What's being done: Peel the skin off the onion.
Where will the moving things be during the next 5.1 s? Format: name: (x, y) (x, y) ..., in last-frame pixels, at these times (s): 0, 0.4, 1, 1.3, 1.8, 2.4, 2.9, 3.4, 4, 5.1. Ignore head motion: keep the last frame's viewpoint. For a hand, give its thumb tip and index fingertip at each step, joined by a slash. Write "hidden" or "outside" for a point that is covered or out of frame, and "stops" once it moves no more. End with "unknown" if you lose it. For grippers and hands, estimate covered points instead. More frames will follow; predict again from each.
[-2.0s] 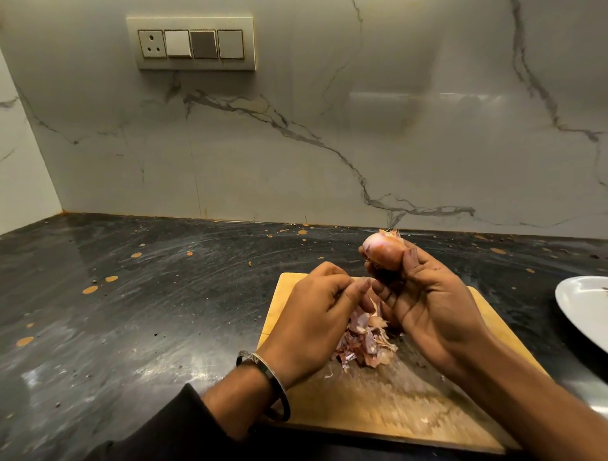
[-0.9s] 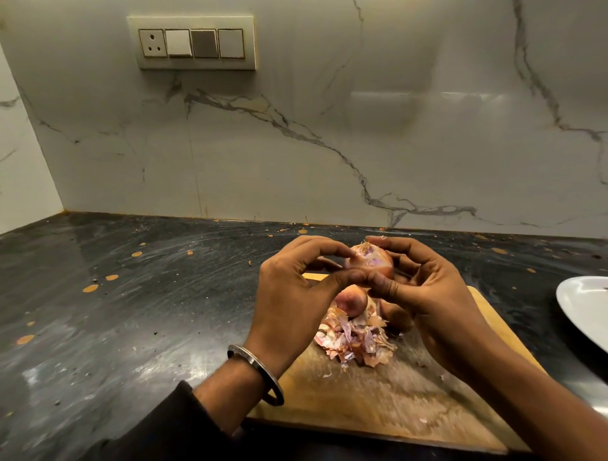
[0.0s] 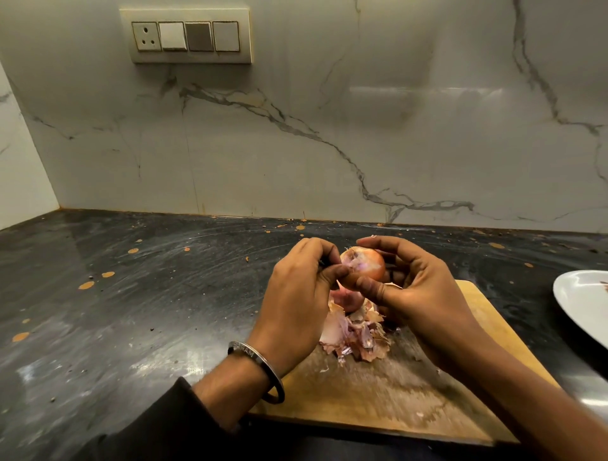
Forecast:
small red onion: (362, 267) (364, 267) (362, 267) (363, 264) (362, 265) (363, 266) (368, 262) (365, 259) (363, 261) (365, 249)
left hand: (338, 262)/(343, 267) (346, 273)/(347, 264) (342, 274)/(345, 268) (350, 277)/(346, 262) (353, 279)/(349, 266) (353, 277)/(348, 270) (357, 274)/(350, 272) (355, 276)/(346, 260) (349, 271)/(344, 264) (337, 250)/(337, 241)
right hand: (358, 290)/(361, 245) (360, 286)/(362, 246) (363, 283)/(357, 245) (364, 282)/(363, 246) (363, 282)/(362, 248) (362, 286)/(364, 250) (366, 281)/(370, 252) (368, 278)/(372, 250) (368, 280)/(371, 253) (373, 272)/(371, 229)

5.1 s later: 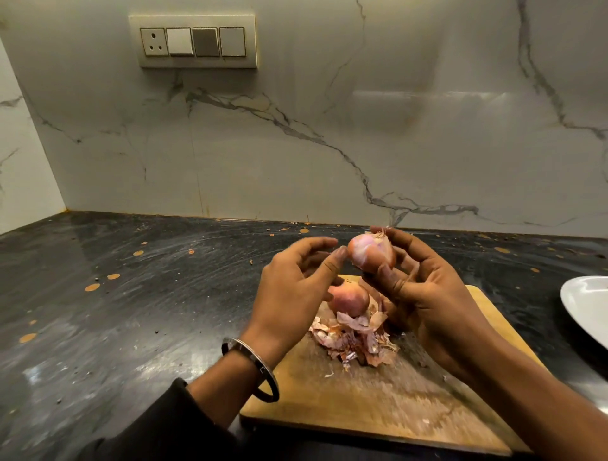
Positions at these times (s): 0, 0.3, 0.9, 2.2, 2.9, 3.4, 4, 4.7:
small red onion: (371, 253) (363, 262) (359, 270) (364, 265) (372, 257) (378, 257) (365, 270) (367, 274)
left hand: (342, 254)/(342, 245) (340, 264)/(349, 253) (333, 266)/(349, 267) (340, 258)/(352, 262) (334, 262)/(349, 267) (336, 248)/(348, 257) (339, 265)/(348, 246) (348, 267)/(354, 256)
right hand: (378, 277)/(377, 233) (367, 287)/(365, 239) (354, 301)/(359, 245) (374, 274)/(356, 249) (377, 275)/(368, 239) (380, 278)/(380, 234) (373, 291)/(370, 244) (375, 273)/(368, 249)

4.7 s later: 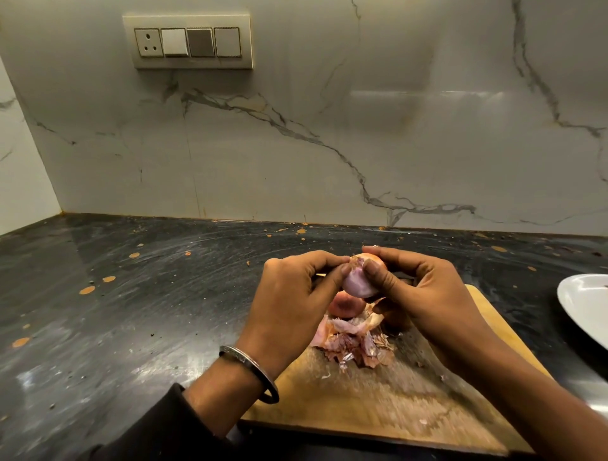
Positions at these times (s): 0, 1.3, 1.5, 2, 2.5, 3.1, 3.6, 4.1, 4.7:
small red onion: (363, 275) (354, 279) (362, 266) (365, 267) (361, 274) (359, 275) (353, 273) (349, 277) (360, 275)
left hand: (344, 267)/(350, 256) (325, 265)/(341, 263) (308, 248)/(315, 278) (336, 265)/(347, 253) (337, 265)/(344, 259) (334, 263)/(338, 259) (320, 248)/(330, 247) (321, 255)/(333, 259) (346, 258)/(348, 260)
right hand: (371, 274)/(364, 249) (363, 277)/(355, 257) (378, 260)/(361, 248) (378, 258)/(363, 252) (370, 269)/(360, 257) (370, 275)/(361, 254) (363, 286)/(357, 245) (360, 293)/(351, 254) (355, 289)/(352, 251)

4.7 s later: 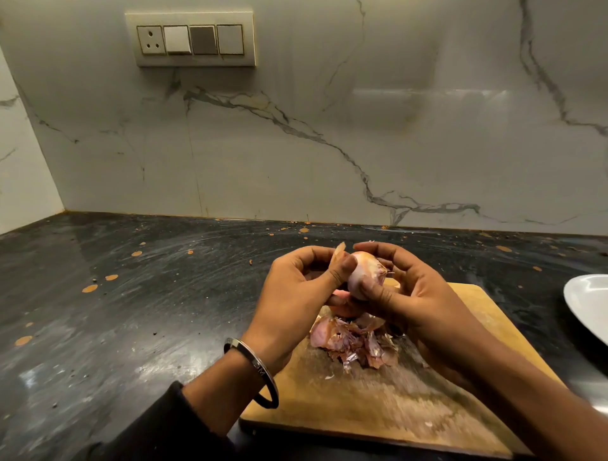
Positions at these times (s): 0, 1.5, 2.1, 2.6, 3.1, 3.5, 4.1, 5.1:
small red onion: (365, 275) (384, 257) (375, 265) (369, 273) (360, 270) (370, 262) (363, 271) (358, 274)
left hand: (350, 258)/(352, 259) (341, 266)/(357, 278) (360, 267)/(353, 244) (339, 268)/(350, 253) (323, 257)/(334, 253) (329, 256)/(346, 263) (347, 268)/(351, 247) (338, 262)/(341, 253)
right hand: (360, 288)/(356, 250) (386, 270)/(376, 237) (374, 288)/(375, 238) (367, 301)/(370, 241) (369, 300)/(364, 248) (379, 279)/(369, 236) (378, 278)/(370, 252) (358, 299)/(363, 259)

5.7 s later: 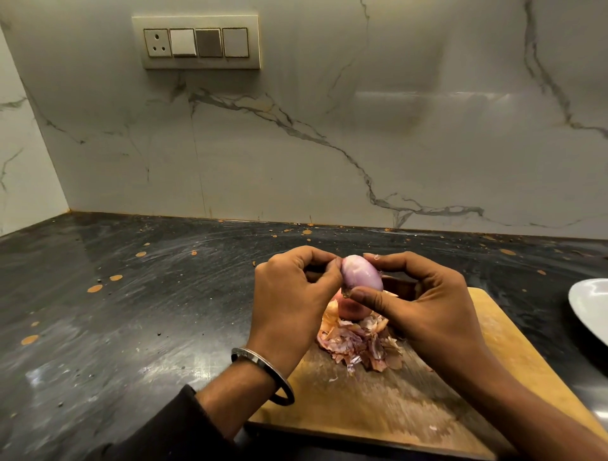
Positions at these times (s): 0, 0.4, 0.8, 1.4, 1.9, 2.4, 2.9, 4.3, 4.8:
small red onion: (361, 277) (364, 269) (382, 256) (375, 264) (377, 282) (376, 286) (376, 288) (371, 276) (378, 273)
left hand: (340, 261)/(343, 258) (327, 253)/(334, 253) (339, 258)/(347, 266) (358, 267)/(359, 243) (362, 278)/(359, 269) (355, 280)/(360, 273) (356, 276)/(360, 282) (340, 264)/(352, 262) (350, 265)/(356, 261)
right hand: (358, 302)/(363, 259) (370, 288)/(370, 251) (397, 260)/(386, 241) (397, 250)/(373, 245) (387, 253)/(364, 266) (384, 258)/(360, 268) (380, 260)/(360, 277) (366, 298)/(360, 261) (363, 303)/(370, 258)

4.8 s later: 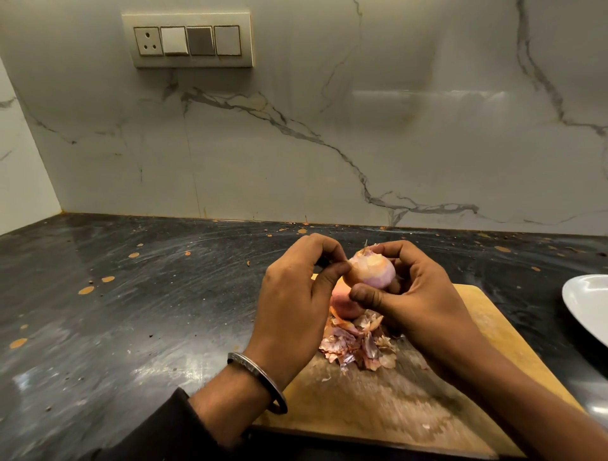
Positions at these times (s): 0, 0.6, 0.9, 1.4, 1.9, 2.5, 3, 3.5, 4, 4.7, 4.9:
small red onion: (370, 272) (370, 278) (373, 274) (374, 269) (365, 270) (366, 268) (369, 271) (371, 269) (379, 261) (378, 268) (377, 273)
left hand: (342, 264)/(348, 260) (354, 292)/(351, 278) (356, 288)/(353, 274) (355, 282)/(353, 273) (352, 284)/(343, 269) (356, 280)/(345, 270) (353, 275)/(347, 268) (353, 273)/(352, 269) (348, 266)/(352, 280) (362, 281)/(356, 259) (365, 287)/(355, 268)
right hand: (355, 302)/(362, 257) (364, 312)/(357, 262) (367, 312)/(359, 258) (366, 302)/(361, 250) (373, 280)/(356, 254) (370, 274)/(357, 256) (364, 269)/(366, 264) (367, 259)/(350, 258) (393, 238)/(359, 260) (399, 233)/(351, 288) (392, 235)/(355, 294)

